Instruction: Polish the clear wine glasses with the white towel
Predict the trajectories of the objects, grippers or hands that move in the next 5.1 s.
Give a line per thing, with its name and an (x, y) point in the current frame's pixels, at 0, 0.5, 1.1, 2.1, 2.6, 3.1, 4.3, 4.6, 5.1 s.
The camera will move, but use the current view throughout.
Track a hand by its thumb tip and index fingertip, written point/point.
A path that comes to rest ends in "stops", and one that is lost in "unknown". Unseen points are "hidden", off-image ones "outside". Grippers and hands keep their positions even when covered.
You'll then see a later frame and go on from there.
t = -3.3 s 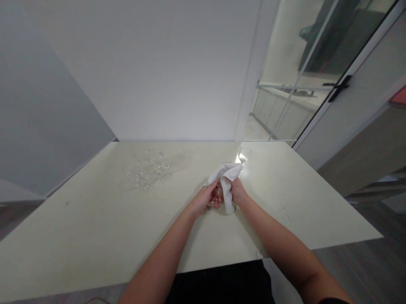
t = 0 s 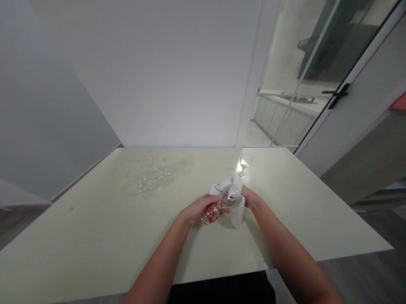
white towel: (229, 198) (229, 205) (230, 207) (230, 207) (230, 210) (229, 213) (229, 213) (227, 199) (222, 194)
clear wine glass: (221, 205) (220, 194) (218, 194) (215, 195) (216, 196) (217, 194) (221, 187) (212, 181) (212, 181)
left hand: (221, 196)/(225, 213) (225, 198)/(218, 189) (222, 192)/(217, 191) (226, 197)/(219, 189) (228, 201)/(218, 188) (229, 203)/(218, 190) (228, 203)/(223, 185) (213, 187)/(207, 174) (213, 182)/(208, 176)

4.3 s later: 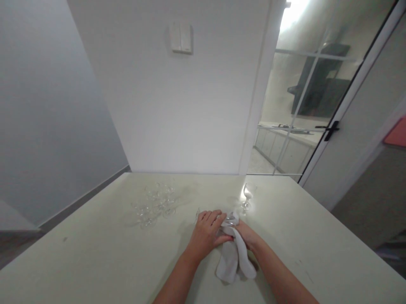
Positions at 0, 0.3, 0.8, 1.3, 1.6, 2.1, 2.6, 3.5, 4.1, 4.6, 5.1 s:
white towel: (234, 254) (232, 235) (227, 228) (227, 237) (227, 243) (226, 240) (225, 245) (221, 246) (225, 249) (225, 247) (224, 264)
clear wine glass: (225, 220) (216, 212) (216, 212) (221, 215) (222, 215) (222, 214) (220, 216) (212, 211) (213, 211) (216, 212) (206, 206)
left hand: (233, 240)/(227, 217) (217, 220)/(211, 205) (218, 215)/(212, 206) (221, 215)/(217, 206) (221, 217)/(221, 207) (221, 215)/(217, 208) (222, 217)/(220, 207) (215, 218)/(207, 198) (220, 219)/(217, 205) (222, 219)/(216, 202) (214, 210)/(201, 200)
right hand: (222, 226)/(220, 224) (228, 215)/(226, 212) (219, 233)/(213, 229) unknown

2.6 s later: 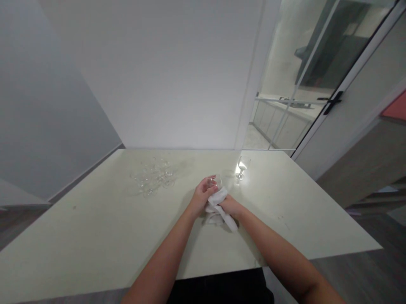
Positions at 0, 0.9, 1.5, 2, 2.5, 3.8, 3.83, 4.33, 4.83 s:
white towel: (219, 208) (216, 209) (219, 211) (220, 210) (218, 221) (225, 232) stops
clear wine glass: (214, 185) (207, 182) (208, 182) (211, 182) (203, 177) (231, 184) (231, 184) (244, 179) (245, 179)
left hand: (216, 186)/(215, 178) (210, 186)/(202, 170) (215, 188)/(212, 176) (217, 187)/(211, 174) (209, 180)/(197, 172) (228, 197)/(229, 192) (229, 196)/(230, 191) (235, 195)/(239, 193) (232, 196)/(244, 193)
right hand: (209, 203)/(208, 199) (213, 192)/(210, 191) (212, 192)/(208, 190) (213, 192)/(209, 188) (211, 217)/(208, 217) (213, 232)/(207, 228) (213, 232)/(207, 229) (215, 229)/(206, 227) (214, 228)/(204, 224)

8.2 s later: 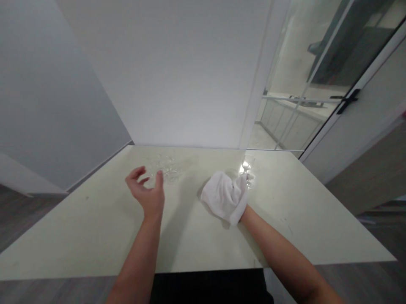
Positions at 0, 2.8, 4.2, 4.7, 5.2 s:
clear wine glass: (150, 179) (223, 187) (217, 187) (214, 189) (213, 192)
left hand: (166, 174)/(147, 168) (224, 195)/(224, 193) (215, 187)/(213, 184) (204, 180)/(209, 183) (208, 182)/(211, 189)
right hand: (236, 178)/(219, 180) (235, 176)/(225, 183) (231, 179)/(230, 179) (227, 182)/(227, 183) (220, 188)/(222, 185)

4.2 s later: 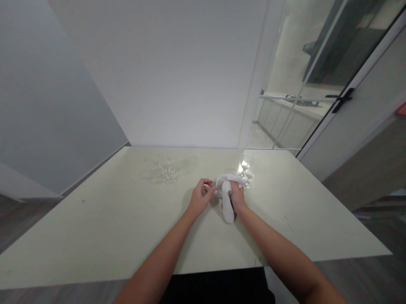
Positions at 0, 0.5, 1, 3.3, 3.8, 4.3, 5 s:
left hand: (215, 188)/(212, 185) (204, 180)/(208, 184) (207, 183)/(210, 189) (217, 186)/(212, 181) (218, 187)/(214, 187) (217, 190)/(215, 187) (216, 190)/(213, 191)
right hand: (230, 179)/(229, 179) (227, 182)/(227, 183) (220, 188)/(221, 185) (233, 176)/(228, 179) (231, 177)/(230, 178) (231, 177)/(231, 177) (229, 181)/(229, 178)

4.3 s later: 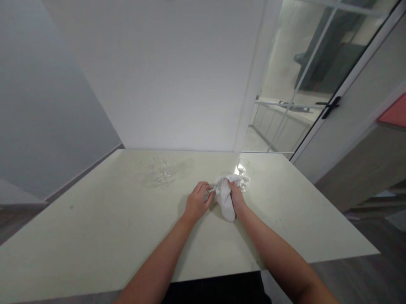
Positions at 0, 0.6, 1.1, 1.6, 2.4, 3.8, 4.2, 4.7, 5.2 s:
white towel: (226, 198) (224, 196) (218, 201) (215, 196) (213, 212) (214, 212) (216, 211) (213, 211) (212, 211)
left hand: (213, 194)/(212, 191) (212, 194)/(210, 195) (216, 196)/(213, 201) (208, 188)/(203, 183) (213, 194)/(208, 180) (212, 192)/(209, 180) (216, 195)/(209, 179) (216, 194)/(211, 181) (214, 194)/(211, 182)
right hand: (227, 181)/(227, 180) (225, 184)/(226, 181) (216, 194)/(216, 190) (214, 200)/(212, 196) (207, 206)/(204, 198) (208, 205)/(204, 197) (207, 201)/(204, 192) (206, 205)/(203, 195) (206, 206)/(203, 197)

